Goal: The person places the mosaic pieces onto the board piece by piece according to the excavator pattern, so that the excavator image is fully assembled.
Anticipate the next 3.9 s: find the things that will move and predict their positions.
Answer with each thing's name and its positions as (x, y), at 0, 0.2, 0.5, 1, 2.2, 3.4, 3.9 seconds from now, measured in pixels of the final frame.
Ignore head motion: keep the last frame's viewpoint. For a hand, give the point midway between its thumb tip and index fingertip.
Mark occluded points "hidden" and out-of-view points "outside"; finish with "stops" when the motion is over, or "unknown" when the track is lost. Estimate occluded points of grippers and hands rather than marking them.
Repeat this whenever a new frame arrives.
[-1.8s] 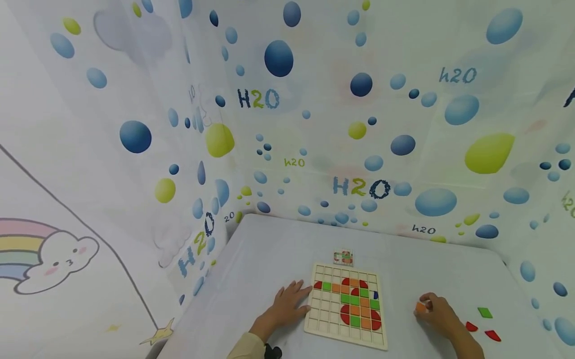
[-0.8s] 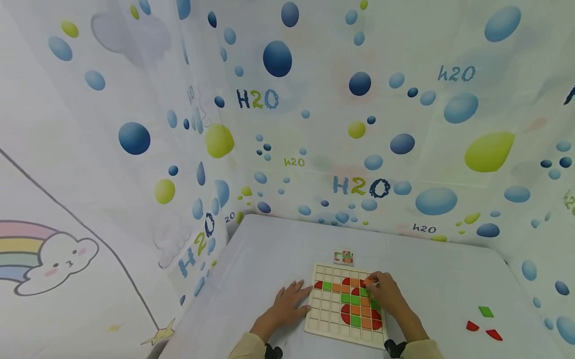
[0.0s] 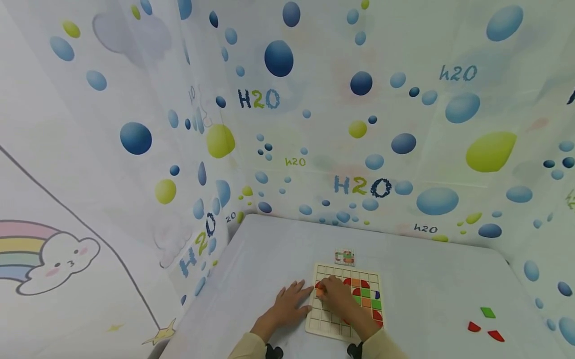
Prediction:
green square mosaic piece: (488, 312) (488, 312) (488, 312) (488, 312) hidden hidden (441, 293)
right hand: (311, 292) (310, 294) (311, 296) (310, 295) (452, 295) unknown

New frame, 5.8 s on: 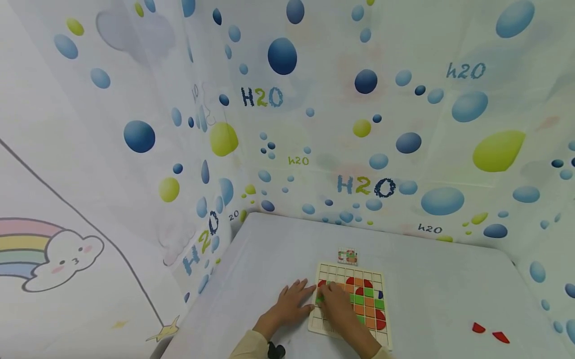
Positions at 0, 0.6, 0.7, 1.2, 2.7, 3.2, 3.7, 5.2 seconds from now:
red quarter-circle mosaic piece: (479, 328) (479, 328) (479, 328) (479, 328) hidden hidden (461, 322) (325, 298)

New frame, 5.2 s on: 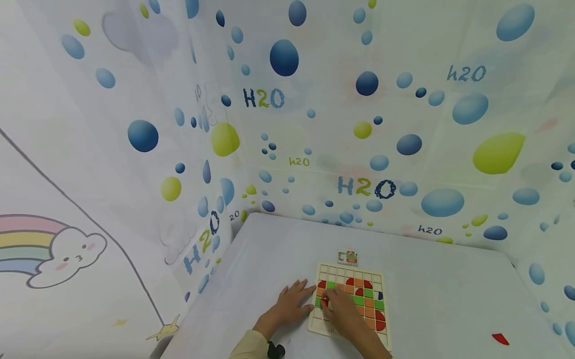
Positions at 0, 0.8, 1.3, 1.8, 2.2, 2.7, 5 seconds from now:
red quarter-circle mosaic piece: (325, 298) (318, 309) stops
right hand: (315, 303) (308, 313) (309, 314) (309, 314) (310, 314) (318, 309) unknown

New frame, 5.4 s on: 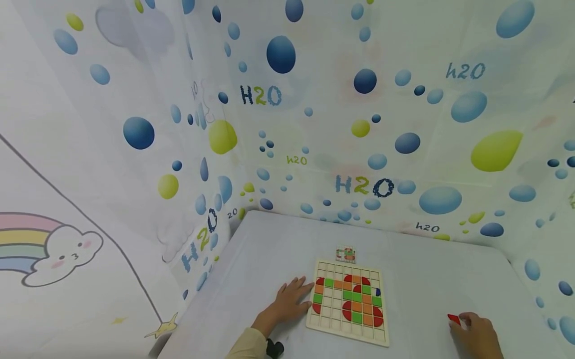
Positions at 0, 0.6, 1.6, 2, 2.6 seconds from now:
red quarter-circle mosaic piece: hidden (445, 313) (370, 289) (335, 296) (328, 307)

